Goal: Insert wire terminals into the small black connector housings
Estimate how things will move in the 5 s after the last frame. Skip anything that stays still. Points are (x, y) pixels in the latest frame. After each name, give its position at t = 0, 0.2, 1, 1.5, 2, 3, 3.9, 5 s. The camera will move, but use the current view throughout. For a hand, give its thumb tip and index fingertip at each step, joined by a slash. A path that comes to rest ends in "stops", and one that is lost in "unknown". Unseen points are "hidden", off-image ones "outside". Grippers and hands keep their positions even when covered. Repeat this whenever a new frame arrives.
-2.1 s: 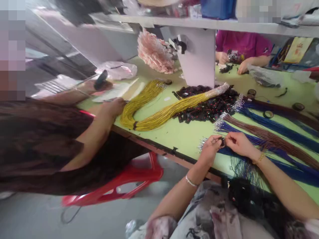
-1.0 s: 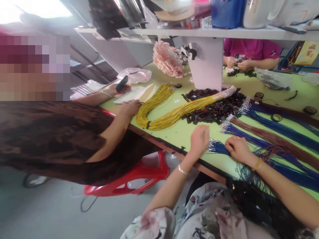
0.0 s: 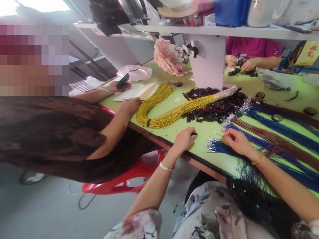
small black connector housing: (194, 135) (200, 130) (219, 140) (220, 141) (220, 142) (220, 144) (225, 145) (224, 142)
blue wire with metal terminal: (223, 136) (221, 135) (224, 141) (224, 142) (223, 143) (223, 145) (232, 147) hidden
purple wire with metal terminal: hidden hidden hidden hidden hidden hidden (235, 134) (229, 142)
left hand: (196, 136)/(196, 136) (202, 132)/(202, 128) (218, 137)/(220, 134) (221, 139)/(220, 137) (221, 138)/(220, 136) (223, 140)/(221, 139) (226, 142)/(226, 141) (224, 139)/(224, 137)
right hand: (225, 138)/(225, 140) (221, 137)/(222, 139) (225, 142)/(228, 147) (224, 142)/(228, 147) (225, 142)/(226, 146) (223, 144)/(224, 148) (237, 136)/(238, 139) (230, 144)/(231, 147)

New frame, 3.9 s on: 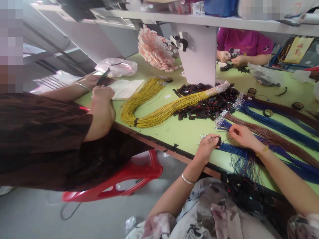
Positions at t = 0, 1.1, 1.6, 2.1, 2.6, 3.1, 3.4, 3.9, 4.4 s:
purple wire with metal terminal: (229, 131) (222, 138) (222, 140) (230, 135) (230, 135) hidden hidden hidden hidden
brown wire with metal terminal: hidden hidden hidden hidden (238, 117) (226, 126) (227, 133) stops
right hand: (231, 133)/(231, 135) (224, 140)/(225, 143) (222, 140)/(223, 144) (237, 122)/(237, 121) (239, 118)/(239, 119) (228, 127)/(227, 128) (229, 135)/(229, 136) (229, 136)/(229, 137) (227, 137)/(227, 138)

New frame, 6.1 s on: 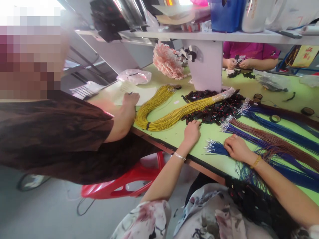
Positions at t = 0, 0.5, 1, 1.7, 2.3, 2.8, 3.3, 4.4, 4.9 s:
small black connector housing: hidden (198, 131) (210, 137) (221, 140) (222, 143) (221, 143) (222, 143) (227, 143) (227, 144)
blue wire with metal terminal: hidden (224, 145) (223, 140) (225, 143) (226, 144) (224, 144) (230, 143) (236, 140) (237, 141)
left hand: (199, 126)/(202, 124) (201, 133)/(201, 129) (213, 140)/(211, 130) (220, 141)/(221, 134) (221, 142)/(221, 137) (222, 143)/(221, 140) (222, 142)/(221, 140) (228, 142)/(226, 139) (228, 143)/(227, 140)
right hand: (225, 145)/(227, 148) (225, 145)/(227, 148) (222, 141)/(224, 143) (226, 143)/(227, 146) (226, 144)/(227, 148) (224, 144)/(227, 149) (242, 133)/(241, 131) (257, 124)/(258, 125) (250, 126)/(251, 127)

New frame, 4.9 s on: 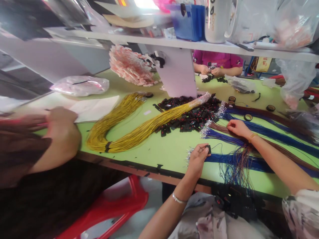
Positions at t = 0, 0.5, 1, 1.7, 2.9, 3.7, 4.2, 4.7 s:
purple wire with metal terminal: hidden hidden hidden (221, 136) (210, 147) (210, 149) (210, 150) hidden
right hand: (229, 128)/(229, 128) (233, 132)/(234, 129) (222, 138)/(222, 138) (221, 135)/(223, 138) (211, 149)/(213, 152) (212, 150)/(212, 153) (211, 151)/(213, 154) (218, 118)/(218, 120)

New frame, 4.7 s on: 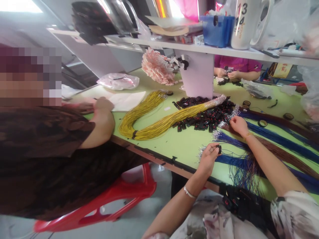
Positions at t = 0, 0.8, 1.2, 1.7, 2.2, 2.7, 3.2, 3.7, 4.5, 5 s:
brown wire with metal terminal: (231, 122) (226, 146) (226, 147) (226, 146) (225, 145) (225, 145) (225, 145) (225, 147) hidden hidden
left hand: (220, 147)/(219, 145) (220, 147)/(219, 143) (220, 147)/(220, 143) (222, 148)/(220, 144) (221, 147)/(220, 143) (222, 147)/(221, 144) (221, 147)/(219, 143) (223, 149)/(221, 145) (259, 219)/(273, 221) (196, 130)/(201, 126)
right hand: (231, 121)/(231, 123) (226, 148)/(229, 152) (227, 149)/(229, 152) (226, 148)/(228, 152) (226, 147)/(227, 150) (226, 146)/(228, 151) (226, 147)/(228, 151) (225, 147)/(227, 151) (223, 156)/(224, 156) (222, 153)/(223, 156)

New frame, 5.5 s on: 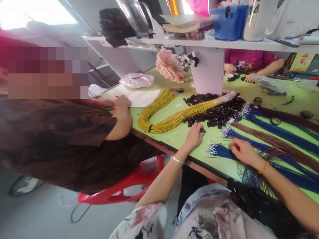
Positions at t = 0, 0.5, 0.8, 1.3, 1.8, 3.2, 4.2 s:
small black connector housing: (203, 131) (200, 136) (211, 137) (221, 141) (222, 145) (227, 144) (225, 143)
blue wire with metal terminal: (230, 147) (224, 139) (224, 140) (225, 144) (225, 146) (235, 144) hidden
left hand: (204, 133)/(205, 129) (202, 136)/(204, 135) (212, 139)/(211, 133) (220, 143)/(222, 136) (222, 143)/(221, 140) (229, 142)/(228, 140) (226, 142)/(226, 139)
right hand: (233, 147)/(233, 150) (224, 141)/(224, 143) (225, 143)/(226, 146) (227, 146)/(229, 149) (226, 147)/(228, 150) (246, 135)/(246, 138) (233, 143)/(233, 145)

